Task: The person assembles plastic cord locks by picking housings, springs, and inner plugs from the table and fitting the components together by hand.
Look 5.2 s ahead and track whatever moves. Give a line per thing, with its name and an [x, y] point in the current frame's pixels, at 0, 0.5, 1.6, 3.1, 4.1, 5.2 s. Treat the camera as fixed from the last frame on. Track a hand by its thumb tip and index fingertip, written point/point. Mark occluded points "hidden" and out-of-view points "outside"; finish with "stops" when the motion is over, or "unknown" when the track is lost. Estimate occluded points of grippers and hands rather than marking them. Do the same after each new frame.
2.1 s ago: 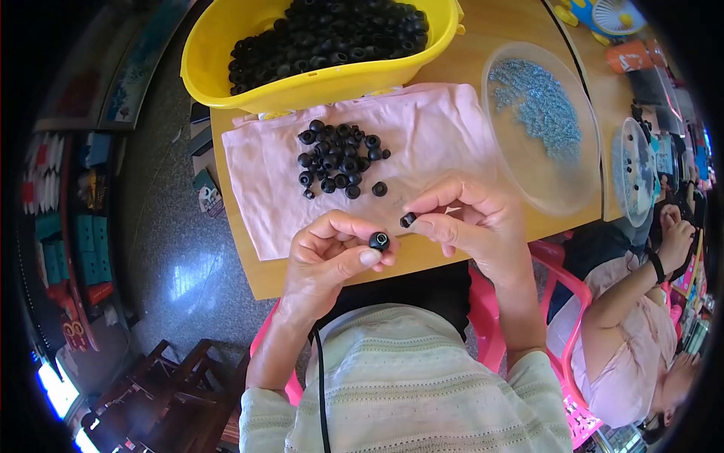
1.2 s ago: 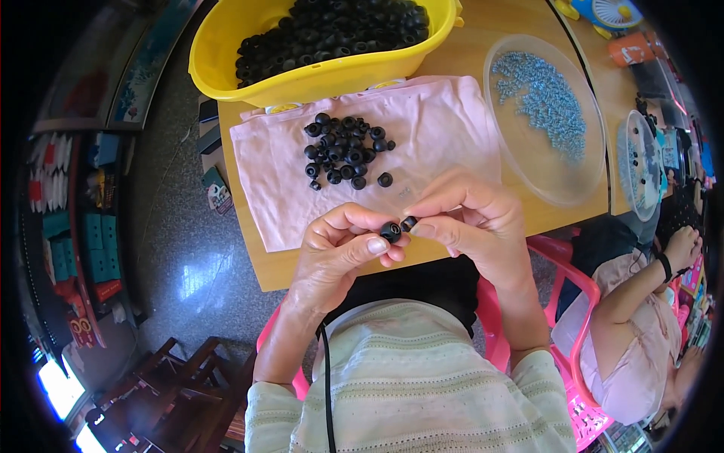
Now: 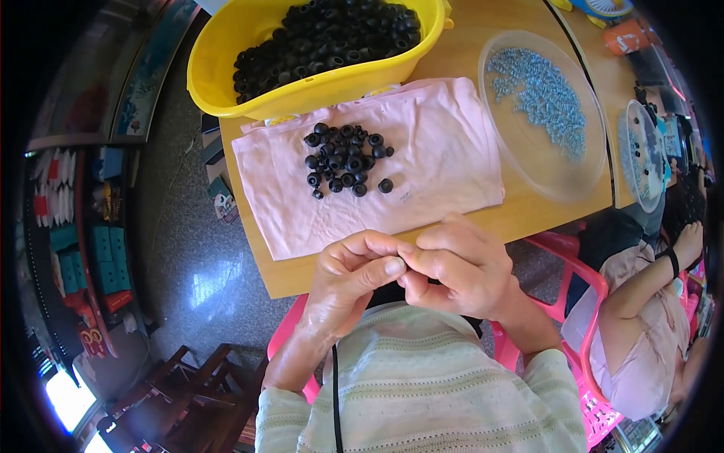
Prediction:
black cord lock housing: [351, 200] [313, 165] hidden hidden hidden hidden
black cord lock housing: [386, 186] [386, 186] [402, 261] [392, 249] [366, 282] [369, 271]
small black inner plug: [318, 194] [318, 194] [318, 194] [318, 194] [318, 194] [416, 180]
left hand: [393, 261]/[403, 250] [316, 186]/[302, 147] [379, 260]/[393, 246] [387, 264]/[382, 242] [365, 300]/[358, 276] [366, 283]/[362, 264]
right hand: [408, 264]/[408, 255] [399, 199]/[405, 178] [412, 275]/[412, 253] [420, 259]/[414, 243] [353, 199]/[333, 193] [436, 185]/[438, 173]

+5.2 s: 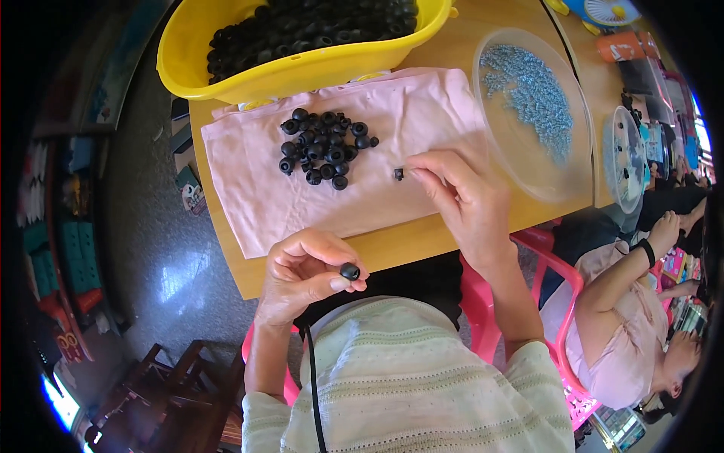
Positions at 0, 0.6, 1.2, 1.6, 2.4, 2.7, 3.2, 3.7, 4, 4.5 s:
black cord lock housing: [350, 272] [372, 235] [391, 241] [389, 236] [405, 250] [383, 244] hidden hidden hidden hidden
small black inner plug: [399, 173] [401, 198] [407, 239] [399, 230] hidden hidden hidden hidden hidden hidden
black cord lock housing: hidden hidden hidden hidden hidden hidden hidden [355, 135] [367, 160] [379, 234]
left hand: [347, 284]/[342, 263] [368, 242]/[362, 225] [385, 250]/[378, 234] [378, 243]/[373, 235] [396, 258]/[396, 237] [382, 259]/[380, 236] unknown
right hand: [419, 179]/[422, 167] [412, 206]/[414, 191] [416, 239]/[419, 227] [413, 233]/[412, 221] [417, 251]/[422, 234] [397, 257]/[398, 237] [378, 148]/[377, 125] [380, 141]/[373, 129] [387, 172]/[384, 153] [396, 247]/[397, 227]

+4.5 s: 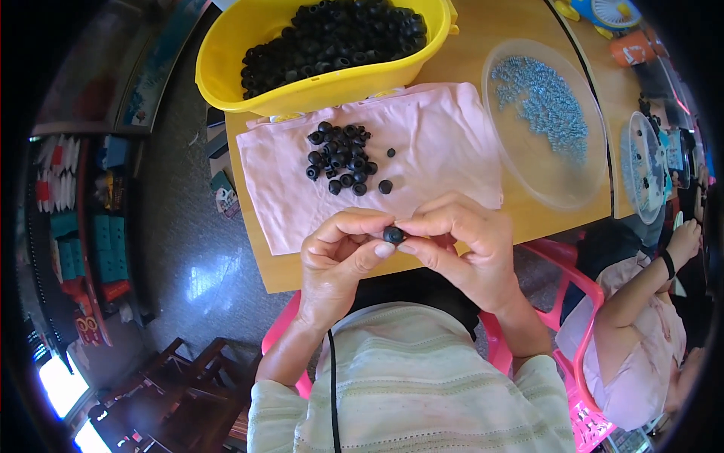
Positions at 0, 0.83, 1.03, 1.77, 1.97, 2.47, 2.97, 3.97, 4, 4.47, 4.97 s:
black cord lock housing: [393, 234] [391, 232] [355, 220] [380, 234] [390, 236] [399, 234] [421, 232] [389, 230] [387, 232] [388, 230] [399, 237]
small black inner plug: hidden [403, 230] [435, 202] [422, 173] [422, 173] [422, 173] [422, 173] [422, 173] [422, 173] [422, 171] [414, 225]
small metal spring: hidden hidden hidden hidden hidden [524, 121] [443, 224] [406, 229] [405, 229] [391, 230] [403, 234]
left hand: [383, 245]/[380, 218] [381, 242]/[381, 220] [354, 231]/[350, 210] [376, 245]/[374, 226] [384, 246]/[381, 227] [394, 241]/[389, 224] [417, 244]/[410, 222] [388, 239]/[383, 223] [387, 239]/[382, 224] [383, 241]/[377, 220] [393, 247]/[387, 229]
right hand: [408, 248]/[408, 228] [417, 236]/[422, 228] [447, 212]/[454, 207] [515, 153]/[521, 147] [533, 129]/[535, 121] [533, 127]/[533, 118] [462, 217]/[452, 209] [413, 247]/[404, 225] [414, 247]/[405, 226] [434, 179]/[433, 167] [430, 225]/[424, 213]

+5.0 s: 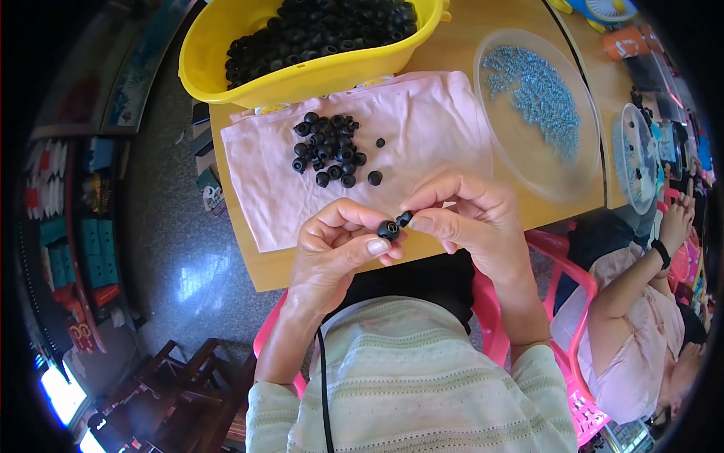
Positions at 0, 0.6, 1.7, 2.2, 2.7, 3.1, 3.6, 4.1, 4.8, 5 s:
black cord lock housing: [388, 231] [393, 235] [278, 146] hidden hidden hidden hidden hidden hidden hidden
black cord lock housing: [374, 178] [374, 178] [377, 180] [381, 191] [422, 227] [405, 265] [376, 228] [387, 231] [403, 241] [402, 251]
small metal spring: hidden hidden hidden hidden hidden hidden hidden hidden [449, 233] [413, 251]
left hand: [381, 242]/[375, 223] [387, 246]/[381, 227] [278, 157]/[263, 128] unknown
right hand: [420, 218]/[413, 206] [413, 236]/[412, 220] [385, 202]/[387, 181] [385, 202]/[389, 187] [422, 247]/[432, 214] [411, 268]/[414, 250] [524, 150]/[527, 144] [510, 109]/[517, 106] [460, 236]/[463, 219] [425, 259]/[423, 240]

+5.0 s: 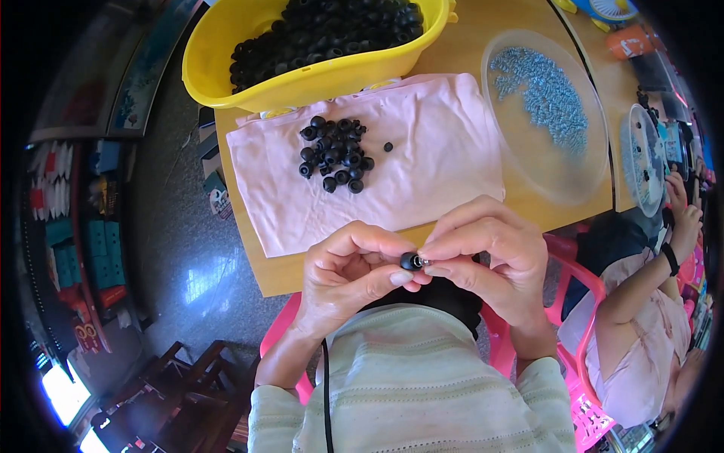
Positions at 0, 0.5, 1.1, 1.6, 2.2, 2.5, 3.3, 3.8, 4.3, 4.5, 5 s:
black cord lock housing: [411, 262] [383, 244] [393, 247] [393, 244] [395, 242] [403, 248] [404, 246] [400, 243] [411, 253] [412, 265] [358, 227]
small black inner plug: [388, 147] [388, 147] [404, 170] [404, 181] [418, 225] [415, 247] [416, 242] [406, 238] hidden hidden hidden
small metal spring: [422, 262] [409, 254] [398, 247] [397, 244] [400, 240] hidden hidden hidden hidden hidden hidden
left hand: [399, 272]/[398, 252] [379, 256]/[378, 234] [389, 261]/[389, 239] [390, 256]/[388, 236] [386, 250]/[385, 230] [395, 259]/[394, 239] [395, 252]/[393, 237] [388, 251]/[391, 240] [398, 260]/[396, 248] [398, 274]/[389, 254] [362, 233]/[354, 210]
right hand: [434, 269]/[432, 251] [413, 267]/[396, 238] [414, 176]/[411, 166] [425, 185]/[423, 173] [429, 224]/[428, 210] [430, 245]/[430, 232] [428, 242]/[425, 233] [421, 251]/[418, 233] [415, 265]/[422, 239] [417, 277]/[427, 262] [414, 263]/[417, 225]

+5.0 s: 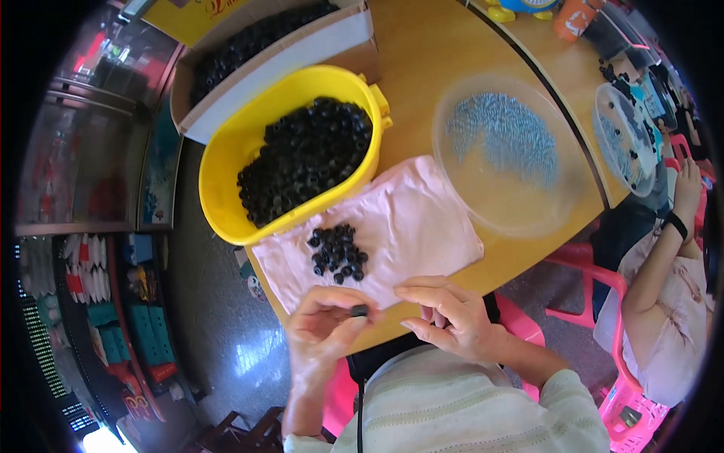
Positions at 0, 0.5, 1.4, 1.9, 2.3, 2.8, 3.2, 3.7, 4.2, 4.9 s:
black cord lock housing: hidden hidden [356, 259] [376, 279] [382, 325] [367, 307] [367, 305] [381, 306] [379, 306] [359, 311]
small black inner plug: hidden hidden hidden hidden hidden hidden hidden [391, 304] [387, 304] [384, 240]
left hand: [363, 314]/[354, 299] [247, 33]/[231, 16] outside [343, 384]/[351, 375] [368, 326]/[383, 310] [367, 317]/[356, 302] [365, 320]/[357, 300] [376, 319]/[372, 301] [376, 320]/[373, 299] [357, 317]/[354, 306]
right hand: [412, 325]/[405, 298] [412, 313]/[403, 299] [362, 274]/[361, 254] [387, 293]/[385, 273] [391, 336]/[385, 317] [387, 308]/[387, 294] [390, 306]/[389, 293] [402, 306]/[405, 297] [390, 315]/[395, 300] [398, 248]/[394, 237]

